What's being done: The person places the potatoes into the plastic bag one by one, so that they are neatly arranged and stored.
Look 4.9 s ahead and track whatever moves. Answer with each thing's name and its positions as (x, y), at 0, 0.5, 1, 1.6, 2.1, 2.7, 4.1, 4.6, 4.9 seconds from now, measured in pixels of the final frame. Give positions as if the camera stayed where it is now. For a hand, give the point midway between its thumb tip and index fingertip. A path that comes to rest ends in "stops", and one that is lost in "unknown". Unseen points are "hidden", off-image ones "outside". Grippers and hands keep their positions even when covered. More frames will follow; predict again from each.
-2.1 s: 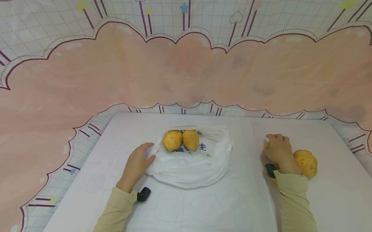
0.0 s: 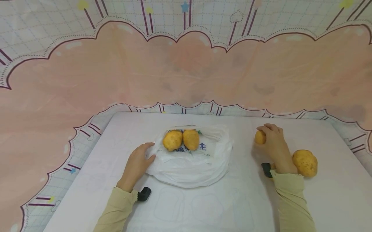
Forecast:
small yellow potato: (263, 137) (259, 133) (251, 133) (243, 132) (235, 131) (227, 132) (211, 137) (208, 139) (207, 140)
right hand: (254, 136) (249, 133) (242, 133) (233, 132) (225, 131) (216, 132) (200, 138) (197, 139) (197, 140)

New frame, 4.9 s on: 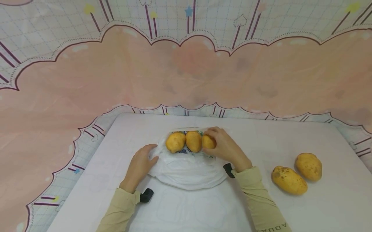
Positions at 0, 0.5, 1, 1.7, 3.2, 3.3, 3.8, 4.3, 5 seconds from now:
right hand: (199, 143) (200, 144) (200, 143) (200, 143) (213, 152) (214, 153) (219, 156) (228, 159) (238, 162)

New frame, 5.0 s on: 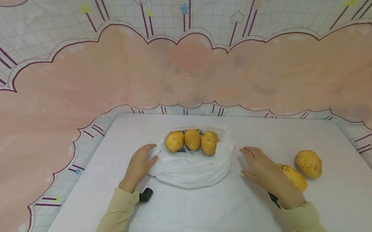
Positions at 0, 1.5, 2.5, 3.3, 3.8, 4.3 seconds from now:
long speckled yellow potato: (290, 179) (290, 179) (290, 179) (288, 177) (284, 175) (276, 171)
right hand: (237, 160) (255, 167) (264, 172) (267, 175) (263, 172) (256, 168)

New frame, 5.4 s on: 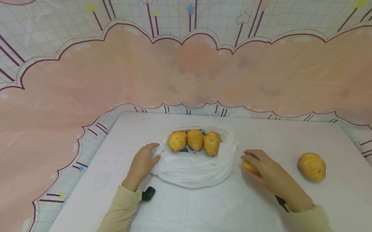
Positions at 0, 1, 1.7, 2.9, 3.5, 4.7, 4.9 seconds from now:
long speckled yellow potato: (258, 168) (241, 164) (226, 159) (209, 156) (198, 155) (191, 159) (191, 161)
right hand: (240, 164) (223, 161) (209, 158) (192, 158) (181, 157) (174, 162) (174, 163)

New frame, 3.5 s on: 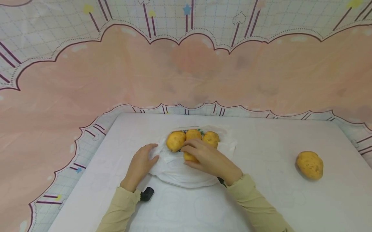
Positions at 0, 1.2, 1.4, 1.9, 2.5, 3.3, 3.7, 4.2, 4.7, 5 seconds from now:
long speckled yellow potato: (196, 155) (189, 159) (189, 161) (186, 163) stops
right hand: (179, 157) (172, 162) (172, 163) (170, 165) (172, 165) (186, 164) (194, 165) (205, 164) (215, 164) (222, 163)

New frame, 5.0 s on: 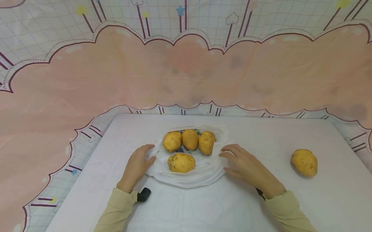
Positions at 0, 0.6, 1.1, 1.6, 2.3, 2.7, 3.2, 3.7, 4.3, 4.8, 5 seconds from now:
large round yellow potato: (304, 162) (304, 162) (304, 162) (304, 162) (304, 162) (304, 162) (305, 162) (303, 164) (299, 161) (288, 155) (283, 154)
right hand: (218, 162) (235, 159) (248, 157) (259, 156) (279, 155) (288, 158) (290, 160) (290, 164) (287, 161) (277, 155) (273, 154)

